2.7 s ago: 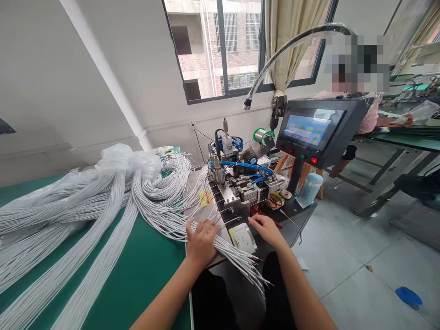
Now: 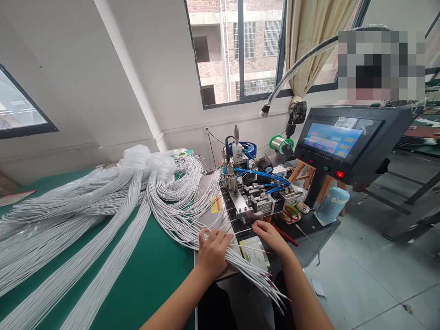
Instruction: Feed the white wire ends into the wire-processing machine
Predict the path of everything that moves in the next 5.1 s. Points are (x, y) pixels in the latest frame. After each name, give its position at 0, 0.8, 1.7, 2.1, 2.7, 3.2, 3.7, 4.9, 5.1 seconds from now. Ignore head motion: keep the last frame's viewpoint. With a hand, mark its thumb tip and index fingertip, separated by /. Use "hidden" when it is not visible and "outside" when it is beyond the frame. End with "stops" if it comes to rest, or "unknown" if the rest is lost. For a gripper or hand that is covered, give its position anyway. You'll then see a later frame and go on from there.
single white wire: (243, 231) (236, 222) hidden hidden hidden hidden hidden hidden hidden
right hand: (252, 226)/(257, 233) (281, 235)/(281, 247) outside outside outside outside outside (253, 233)/(252, 238) (257, 226)/(255, 234)

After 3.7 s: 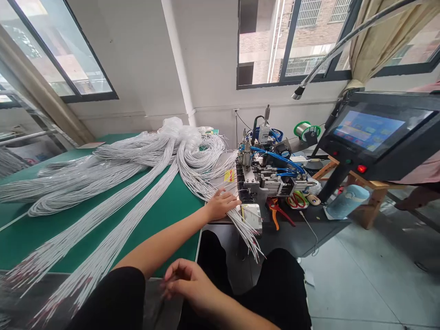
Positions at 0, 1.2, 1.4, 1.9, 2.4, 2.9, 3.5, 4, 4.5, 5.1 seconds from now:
single white wire: hidden hidden hidden hidden hidden hidden hidden (250, 214) (247, 202) (245, 199)
right hand: (166, 289)/(169, 280) (254, 198)/(253, 203) (260, 196)/(257, 203) (257, 198)/(259, 205) (258, 199)/(260, 205) (256, 199)/(259, 205) (274, 219)/(273, 227) (262, 222)/(262, 228) (262, 197)/(262, 202) (256, 198)/(260, 205)

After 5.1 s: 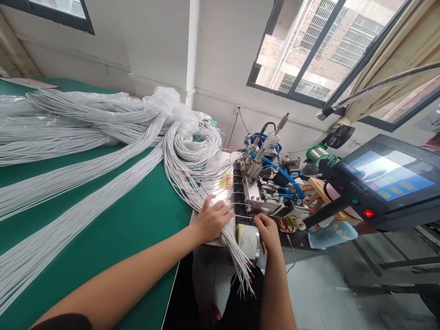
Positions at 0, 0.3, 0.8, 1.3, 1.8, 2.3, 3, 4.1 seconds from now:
single white wire: hidden hidden hidden (242, 250) (252, 222) (248, 218) (244, 217) (241, 204)
right hand: (254, 217)/(257, 225) (254, 217)/(256, 225) (264, 232)/(263, 241) (254, 258)/(254, 268) (265, 222)/(263, 227) (260, 215)/(258, 222) (254, 216)/(255, 224) (255, 247)/(255, 258)

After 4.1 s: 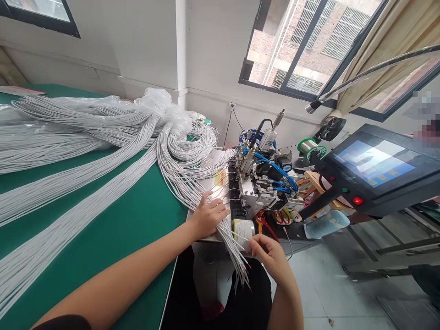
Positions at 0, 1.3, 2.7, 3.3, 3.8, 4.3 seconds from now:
single white wire: (240, 237) (240, 212) (234, 199) hidden hidden hidden
right hand: (250, 240)/(251, 251) (249, 211)/(251, 218) (248, 243)/(247, 248) (325, 188)/(337, 180) (339, 170)/(348, 166) (275, 208)/(268, 199)

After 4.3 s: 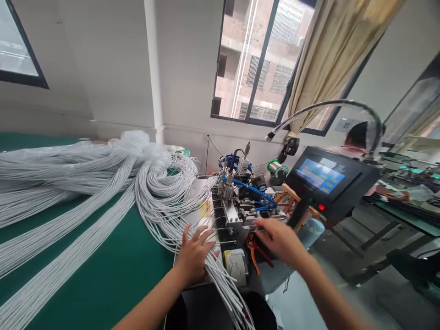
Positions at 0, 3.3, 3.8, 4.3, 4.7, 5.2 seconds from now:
bundle of white wires: (172, 243) hidden (181, 246) (184, 239) stops
left hand: (216, 251)/(216, 247) (188, 181)/(189, 177) (206, 194)/(203, 190) unknown

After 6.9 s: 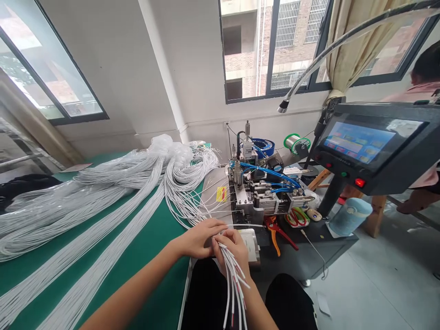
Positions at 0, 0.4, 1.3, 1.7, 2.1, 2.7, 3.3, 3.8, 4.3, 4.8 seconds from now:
single white wire: (244, 225) (248, 227) (244, 227) (243, 224) (242, 227) (241, 221) (234, 216) hidden hidden hidden
single white wire: hidden hidden hidden hidden hidden hidden hidden (243, 242) (242, 224) (243, 222)
left hand: (219, 246)/(232, 233) (224, 226)/(233, 220) (227, 227)/(228, 230) (225, 225)/(227, 228) (226, 229)/(233, 229) (222, 228)/(230, 224) (223, 228)/(229, 222) (223, 229)/(232, 228) (224, 229)/(234, 227) (222, 229)/(231, 224)
right hand: (216, 241)/(212, 240) (254, 240)/(250, 238) (257, 219)/(261, 217) (258, 216)/(259, 218) (255, 215)/(255, 222) (250, 219)/(255, 227) (258, 225)/(260, 234) (254, 245)/(256, 253) (252, 215)/(252, 223) (251, 220)/(255, 227)

